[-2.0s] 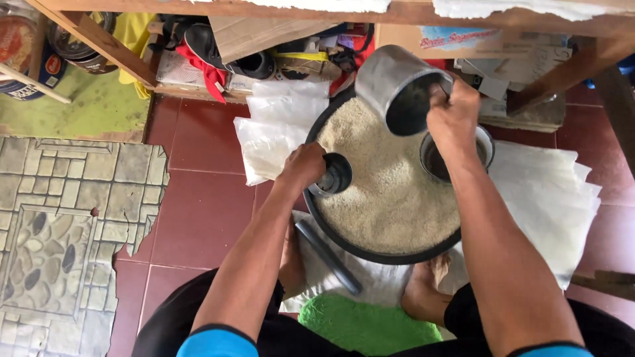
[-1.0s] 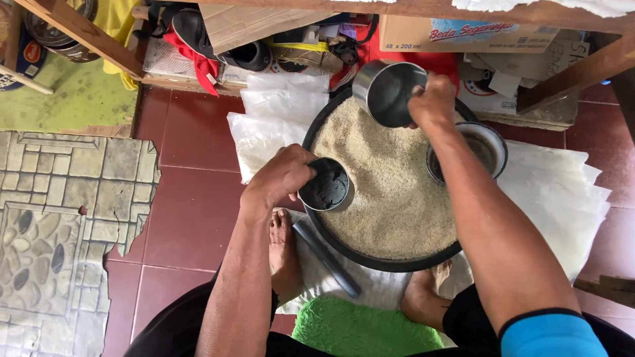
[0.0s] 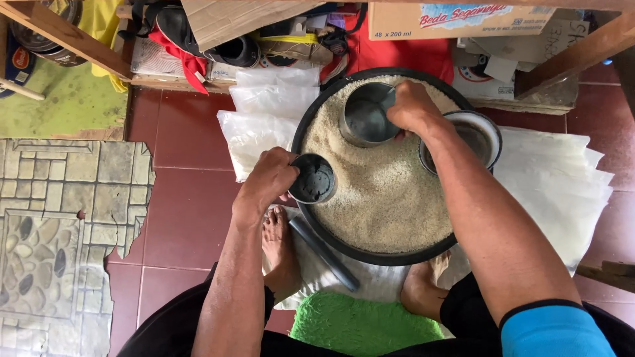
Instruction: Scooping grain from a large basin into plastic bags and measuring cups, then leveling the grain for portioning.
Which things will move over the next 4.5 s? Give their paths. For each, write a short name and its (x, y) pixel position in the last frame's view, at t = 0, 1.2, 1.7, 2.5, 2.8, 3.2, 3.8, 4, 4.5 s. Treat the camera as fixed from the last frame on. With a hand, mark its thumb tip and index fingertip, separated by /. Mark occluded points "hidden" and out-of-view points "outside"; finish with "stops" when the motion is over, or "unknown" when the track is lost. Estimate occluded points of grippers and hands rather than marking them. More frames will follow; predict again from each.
small metal measuring cup: (312, 178) (318, 163) (318, 163) (318, 163) (318, 163) (322, 162) (360, 177) (375, 184) (387, 182)
green and white enamel mug: (464, 143) (474, 129) (455, 142) (443, 156) (446, 157) (485, 147) (501, 140) (506, 140) (498, 154)
left hand: (294, 172)/(298, 180) (362, 200)/(350, 187) (374, 183)/(346, 167) (444, 177)/(420, 154) (416, 171)/(399, 148) (311, 159)/(296, 143) (337, 186)/(341, 175) (351, 189)/(359, 187) (367, 189)/(374, 186)
right hand: (397, 110)/(396, 112) (501, 147)/(504, 152) (434, 189)/(439, 191) (442, 186)/(444, 189) (458, 177)/(462, 187) (512, 171)/(522, 163) (528, 163)/(544, 171) (531, 163)/(547, 169) (519, 177)/(530, 189)

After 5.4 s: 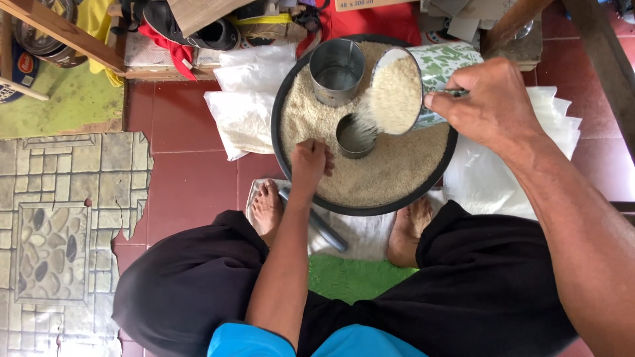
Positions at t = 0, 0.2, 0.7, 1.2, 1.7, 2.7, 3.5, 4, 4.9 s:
green and white enamel mug: (422, 87) (420, 86) (415, 84) (422, 80) (420, 79) (421, 75) (421, 72) (417, 76) (424, 70)
left hand: (325, 144)/(334, 155) (370, 181)/(373, 192) (389, 151)/(393, 141) (410, 167)/(402, 161) (351, 143)/(330, 121) (298, 157)/(282, 145) (318, 163)/(297, 149) (323, 165)/(306, 148) (323, 165)/(304, 148)
right hand: (429, 100)/(459, 119) (423, 101)/(448, 116) (412, 100)/(435, 112) (417, 95)/(438, 107) (417, 97)/(434, 100) (414, 96)/(434, 104) (413, 98)/(434, 108) (412, 105)/(438, 119) (421, 99)/(441, 115)

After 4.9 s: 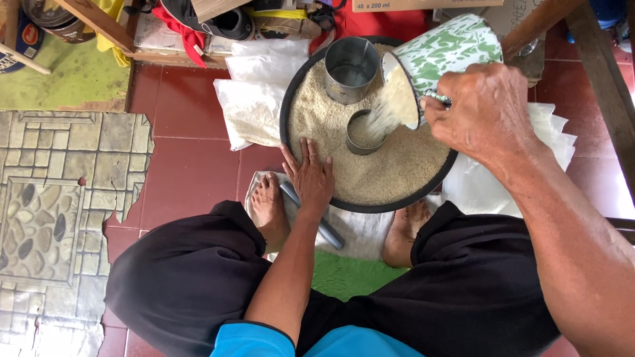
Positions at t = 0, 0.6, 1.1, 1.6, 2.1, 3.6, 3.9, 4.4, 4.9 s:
green and white enamel mug: (440, 67) (443, 63) (432, 65) (442, 63) (431, 64) (431, 91) stops
gray leveling pipe: (319, 224) (319, 224) (319, 224) (319, 224) (319, 224) (314, 215) (303, 209) (338, 179) (355, 148)
left hand: (330, 157)/(311, 139) (328, 158)/(311, 139) (327, 159)/(311, 139) (327, 160)/(312, 139) (326, 159)/(311, 139) (309, 206)/(305, 214) (302, 194)/(289, 197) (349, 174)/(342, 175) (340, 138)/(342, 142)
right hand: (436, 95)/(455, 112) (437, 91)/(454, 106) (429, 97)/(444, 108) (434, 97)/(450, 108) (430, 100)/(447, 113) (448, 113)/(449, 121) (452, 127)/(465, 127) (349, 201)/(359, 183) (369, 173)/(379, 157)

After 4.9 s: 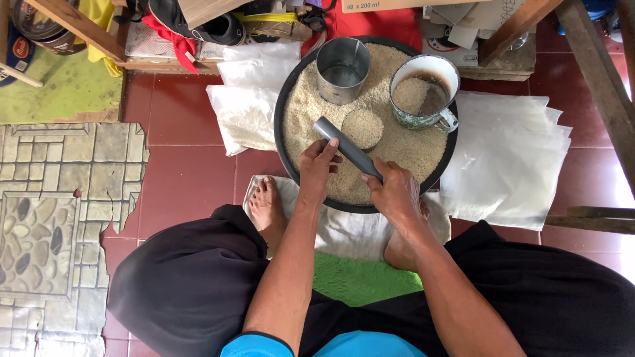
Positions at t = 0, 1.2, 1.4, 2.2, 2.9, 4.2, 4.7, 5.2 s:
gray leveling pipe: (349, 151) (363, 131) (369, 130) (383, 123) (320, 171) (325, 226) stops
left hand: (334, 141)/(337, 145) (354, 117)/(339, 112) (360, 116)/(340, 112) (381, 111)/(356, 117) (310, 133)/(309, 144) (285, 211)/(284, 214) (253, 153)/(250, 149) (336, 71)/(314, 69)
right hand: (365, 175)/(375, 158) (380, 161)/(389, 145) (384, 160)/(394, 143) (390, 155)/(405, 144) (333, 203)/(342, 189) outside unknown

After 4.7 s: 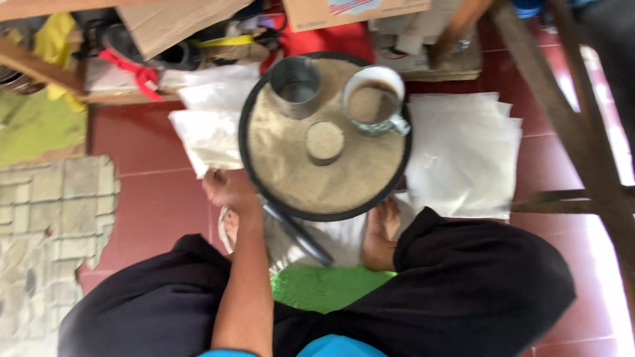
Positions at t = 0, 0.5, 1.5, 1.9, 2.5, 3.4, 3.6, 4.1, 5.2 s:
large metal measuring cup: (296, 86) (293, 85) (290, 95) (296, 120) (248, 128) (248, 128) (248, 128) (285, 97) (298, 109)
small metal measuring cup: (324, 143) (324, 143) (324, 141) (353, 138) (347, 138) (340, 135) (356, 120) (364, 100) (345, 86)
left hand: (218, 173)/(214, 170) (289, 84)/(269, 84) (274, 104)/(276, 87) (289, 126)/(291, 115) (294, 122)/(291, 117) (315, 110)/(336, 127) (279, 111)/(270, 115) (283, 113)/(281, 104) (283, 109)/(301, 131)

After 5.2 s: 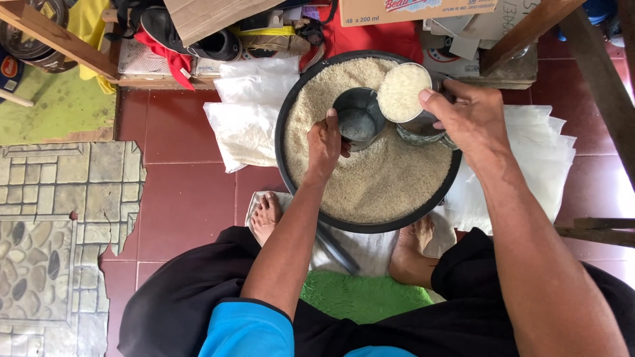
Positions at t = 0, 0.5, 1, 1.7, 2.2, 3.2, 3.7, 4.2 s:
small metal measuring cup: (409, 96) (420, 79) (415, 78) (423, 73) (425, 67) (426, 61) (429, 55) (423, 54)
left hand: (332, 113)/(347, 137) (288, 123)/(301, 136) (283, 164)/(267, 150) (286, 165)/(269, 148) (286, 165)/(267, 148) (285, 164)/(275, 152) (285, 163)/(270, 149) (284, 163)/(269, 150)
right hand: (420, 93)/(443, 81) (431, 77)/(439, 67) (425, 75)/(449, 57) (417, 75)/(426, 76) (417, 79)/(438, 71) (411, 80)/(436, 69) (411, 80)/(439, 65) (407, 74)/(435, 62)

